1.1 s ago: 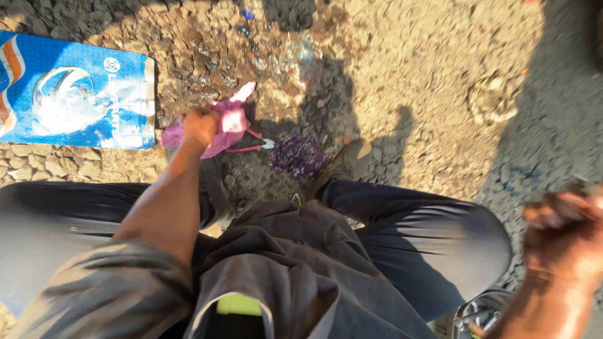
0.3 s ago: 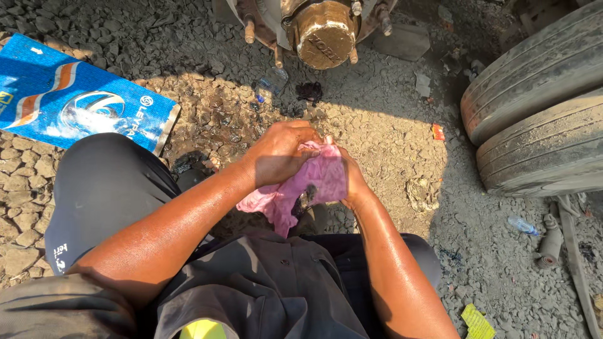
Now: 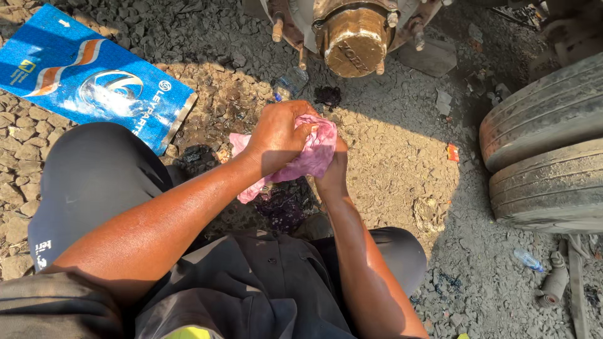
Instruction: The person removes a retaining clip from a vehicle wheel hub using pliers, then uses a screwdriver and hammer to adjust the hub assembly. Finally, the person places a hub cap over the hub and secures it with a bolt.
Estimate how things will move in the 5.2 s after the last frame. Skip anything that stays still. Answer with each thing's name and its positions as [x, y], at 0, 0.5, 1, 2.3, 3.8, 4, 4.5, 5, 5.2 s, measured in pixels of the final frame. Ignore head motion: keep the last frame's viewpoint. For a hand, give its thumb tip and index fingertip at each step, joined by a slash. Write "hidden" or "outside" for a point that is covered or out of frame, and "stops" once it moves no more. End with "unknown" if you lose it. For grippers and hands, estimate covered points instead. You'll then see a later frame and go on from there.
pink cloth rag: [300, 155] [262, 136] [273, 138] [215, 148] stops
small metal bolt: hidden [300, 126] hidden [319, 42] [320, 37] stops
left hand: [309, 124]/[313, 117] [256, 84]/[262, 75] [275, 103]/[274, 102] [318, 40]/[319, 50] [322, 33]/[321, 48] [323, 36]/[319, 51] [326, 35]/[318, 51] [317, 32]/[316, 52] [326, 32]/[317, 51]
right hand: [315, 148]/[315, 140] [305, 127]/[299, 133] [291, 116]/[283, 123] [323, 60]/[306, 64] [326, 50]/[308, 59] [326, 50]/[307, 61] [321, 51]/[307, 55] [322, 49]/[304, 61] [326, 55]/[308, 65]

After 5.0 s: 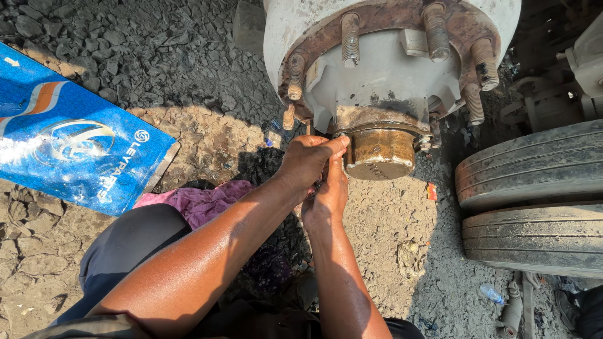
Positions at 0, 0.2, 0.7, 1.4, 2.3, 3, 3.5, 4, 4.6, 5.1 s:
pink cloth rag: [200, 202] [200, 202] [200, 202] [200, 202] [200, 202] [200, 202] [200, 202] [200, 202] [222, 224] [233, 210]
small metal bolt: [341, 137] [341, 136] [336, 139] [337, 136] hidden hidden hidden hidden [239, 97] hidden
small metal bolt: hidden hidden hidden hidden hidden hidden [306, 238] [316, 220] [281, 227] [330, 202]
left hand: [344, 141]/[338, 156] [353, 143]/[340, 156] [346, 142]/[342, 155] [348, 142]/[338, 153] [361, 235]/[351, 238] unknown
right hand: [344, 153]/[321, 159] [346, 155]/[322, 157] [347, 156]/[319, 152] [342, 157]/[319, 150] [290, 243]/[284, 257] unknown

